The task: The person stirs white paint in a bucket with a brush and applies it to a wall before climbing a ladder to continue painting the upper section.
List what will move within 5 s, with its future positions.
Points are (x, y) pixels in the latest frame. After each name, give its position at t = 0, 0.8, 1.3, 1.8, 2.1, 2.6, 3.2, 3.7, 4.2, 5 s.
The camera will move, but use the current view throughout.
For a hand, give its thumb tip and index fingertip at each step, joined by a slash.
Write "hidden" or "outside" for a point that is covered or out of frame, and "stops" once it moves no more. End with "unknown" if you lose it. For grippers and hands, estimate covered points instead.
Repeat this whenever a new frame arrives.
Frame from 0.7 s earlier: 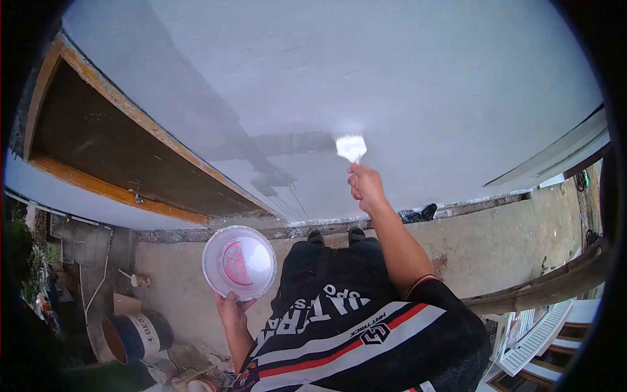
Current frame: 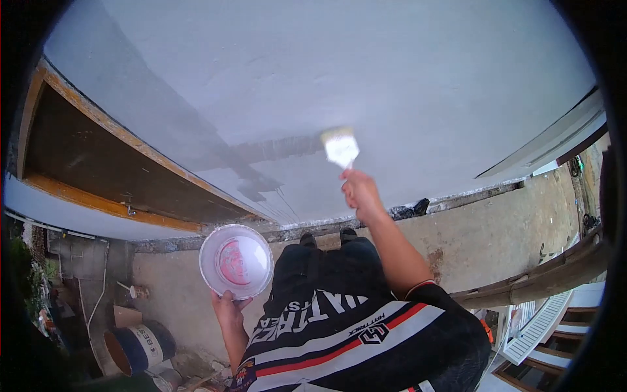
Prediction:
white and red paint bucket: (236, 262) (244, 256) (260, 234) (267, 228) (265, 228) (266, 229) (271, 227) stops
paintbrush: (341, 150) (312, 149) (281, 211) (281, 229) (275, 231) (260, 204) (269, 163) (279, 233) (277, 224) (272, 222)
left hand: (230, 292)/(218, 278) (235, 286)/(224, 271) (246, 266)/(234, 244) (260, 263)/(234, 237) (257, 263)/(231, 238) (255, 260)/(237, 238) (259, 258)/(241, 235) (265, 258)/(245, 235) stops
right hand: (346, 170)/(340, 177) (318, 164)/(313, 173) (316, 225)/(322, 224) (294, 239)/(297, 236) (293, 235)/(298, 234) (308, 200)/(304, 199) (337, 162)/(329, 161) (297, 236)/(300, 231) (289, 231)/(291, 225) (288, 230)/(291, 228)

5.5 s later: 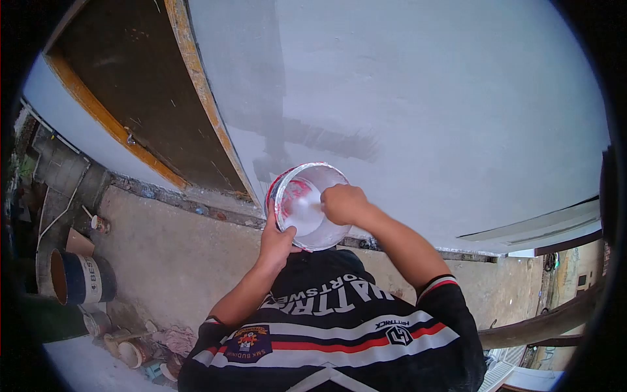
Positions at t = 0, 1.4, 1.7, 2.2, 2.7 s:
paintbrush: (312, 203) (310, 188) (312, 213) (313, 212) (320, 203)
right hand: (328, 207)/(330, 207) (323, 212)/(328, 209) (326, 211)/(329, 209) (328, 210)/(330, 207) (347, 200)/(351, 195)

